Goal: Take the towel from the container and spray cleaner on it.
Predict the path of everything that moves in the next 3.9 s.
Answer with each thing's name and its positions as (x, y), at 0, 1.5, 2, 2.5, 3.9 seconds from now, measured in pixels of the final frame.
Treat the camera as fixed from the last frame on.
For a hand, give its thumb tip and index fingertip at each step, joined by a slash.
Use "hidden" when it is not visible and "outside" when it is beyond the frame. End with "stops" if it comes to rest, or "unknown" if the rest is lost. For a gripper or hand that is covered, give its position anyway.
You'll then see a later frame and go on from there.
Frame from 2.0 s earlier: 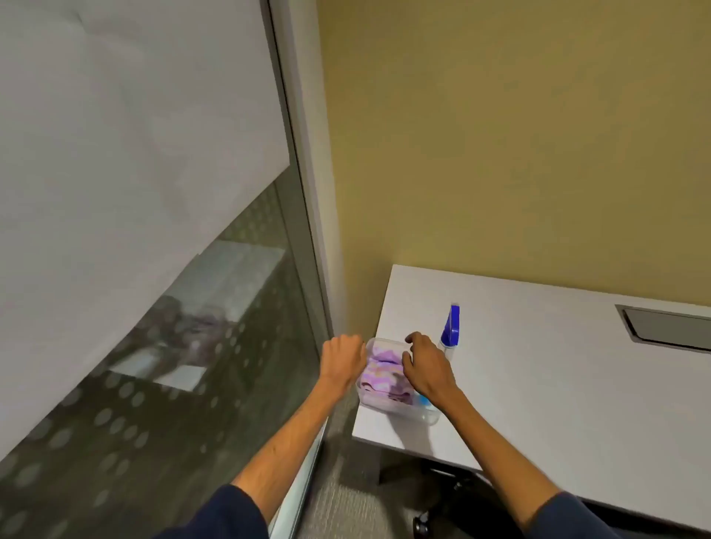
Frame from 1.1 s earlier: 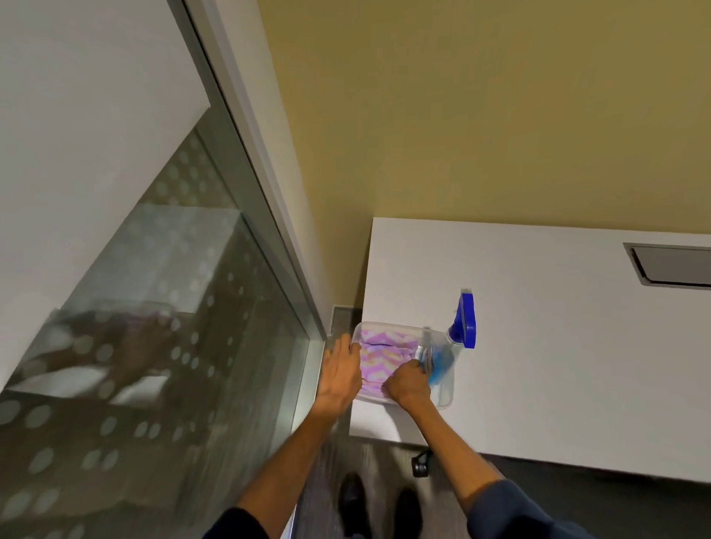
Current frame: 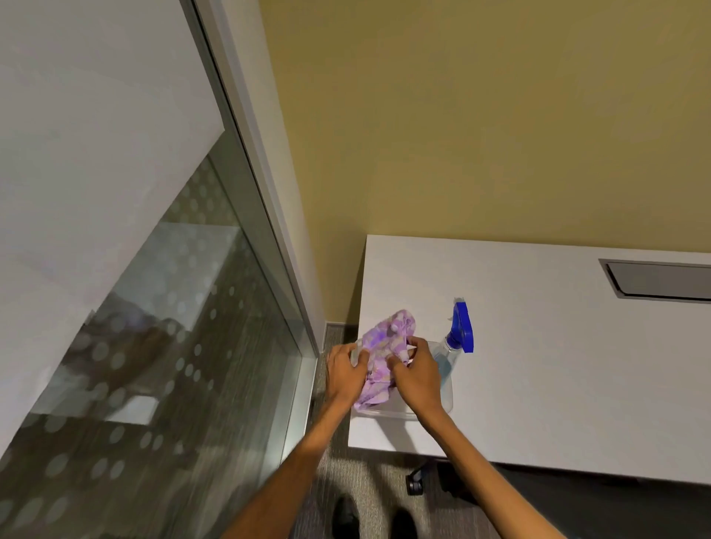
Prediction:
pink and white zigzag towel: (382, 356) (370, 344) (368, 332) (373, 333) (360, 342)
clear spray bottle with blue trigger head: (451, 348) (442, 351) (459, 373) (445, 420) (465, 340)
left hand: (365, 349)/(358, 345) (363, 338)/(365, 333) (358, 327)/(364, 321) (365, 329)/(368, 322) (349, 335)/(354, 329)
right hand: (392, 349)/(404, 338) (440, 319)/(444, 308) (443, 320)/(438, 341) (420, 332)/(425, 374) (490, 280)/(466, 291)

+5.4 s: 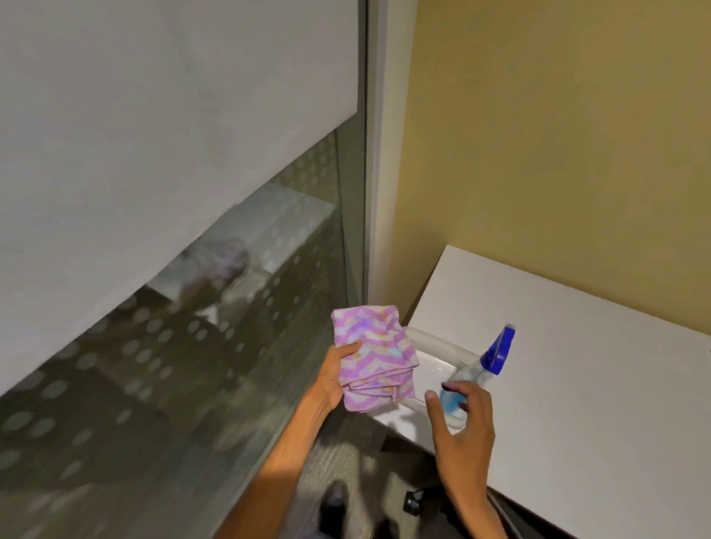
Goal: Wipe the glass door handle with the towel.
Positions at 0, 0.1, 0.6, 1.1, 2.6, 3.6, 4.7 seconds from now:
pink and white zigzag towel: (375, 357) (361, 372) (212, 503) outside hidden hidden hidden
left hand: (366, 346)/(371, 343) (352, 360)/(357, 356) (199, 492)/(213, 473) outside unknown
right hand: (429, 396)/(445, 384) (391, 394)/(402, 380) (224, 486)/(256, 430) outside unknown

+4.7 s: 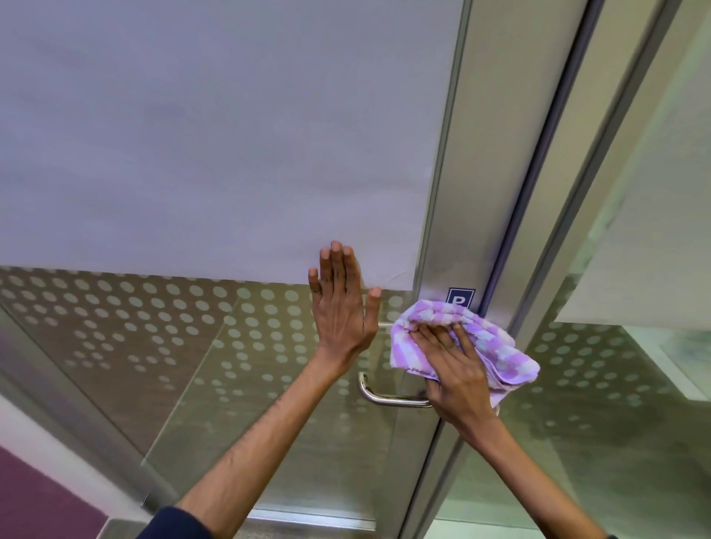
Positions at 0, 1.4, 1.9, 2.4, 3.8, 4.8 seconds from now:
pink and white zigzag towel: (464, 348) (453, 397) (426, 412) (406, 405) (424, 395) (412, 404)
right hand: (434, 361)/(418, 324) (416, 400)/(419, 368) (374, 416)/(396, 372) (353, 427)/(348, 390) (401, 418)/(406, 374) (383, 443)/(356, 407)

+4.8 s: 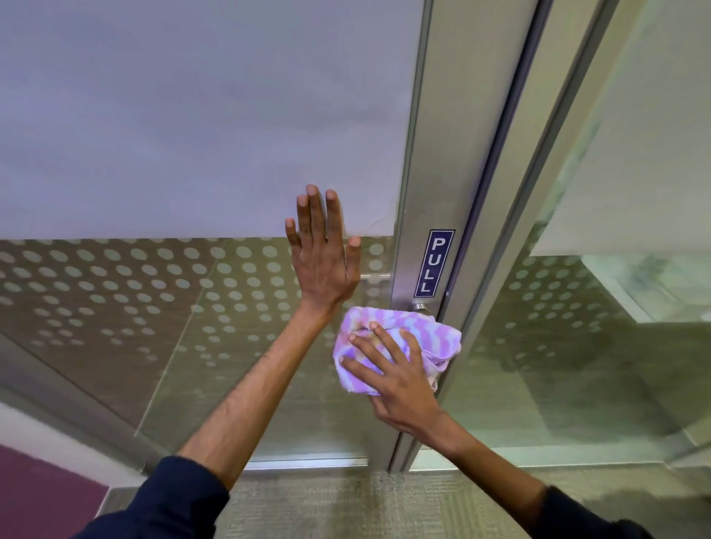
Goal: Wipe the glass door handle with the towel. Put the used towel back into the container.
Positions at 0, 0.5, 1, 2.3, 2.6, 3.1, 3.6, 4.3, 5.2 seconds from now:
pink and white zigzag towel: (398, 347) (415, 343) (403, 390) (386, 357) (364, 379) (443, 449) (604, 528) outside outside
left hand: (347, 229)/(317, 187) (348, 229)/(317, 187) (349, 229)/(316, 187) (313, 325)/(287, 288) (309, 320)/(284, 283) (395, 389)/(396, 413) (552, 479)/(559, 459) outside outside
right hand: (373, 385)/(345, 354) (406, 369)/(392, 338) (394, 416)/(392, 375) (344, 366)/(358, 333) (361, 355)/(348, 334) (459, 414)/(427, 399) (653, 499)/(577, 460) outside outside

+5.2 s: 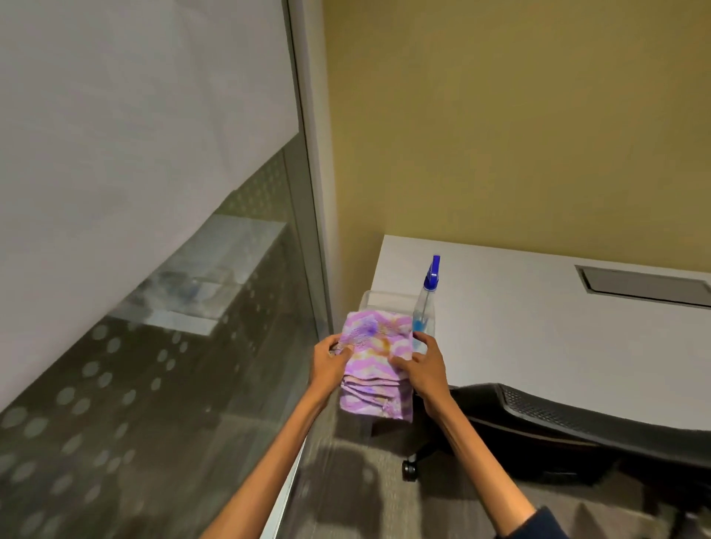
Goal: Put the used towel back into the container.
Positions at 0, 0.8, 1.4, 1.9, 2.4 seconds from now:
pink and white zigzag towel: (377, 363) (383, 300) (385, 309) stops
left hand: (350, 345)/(350, 340) (374, 297)/(369, 286) unknown
right hand: (389, 350)/(409, 334) (393, 292)/(402, 290) (387, 321)/(398, 312) (387, 312)/(394, 312) (389, 320)/(392, 322)

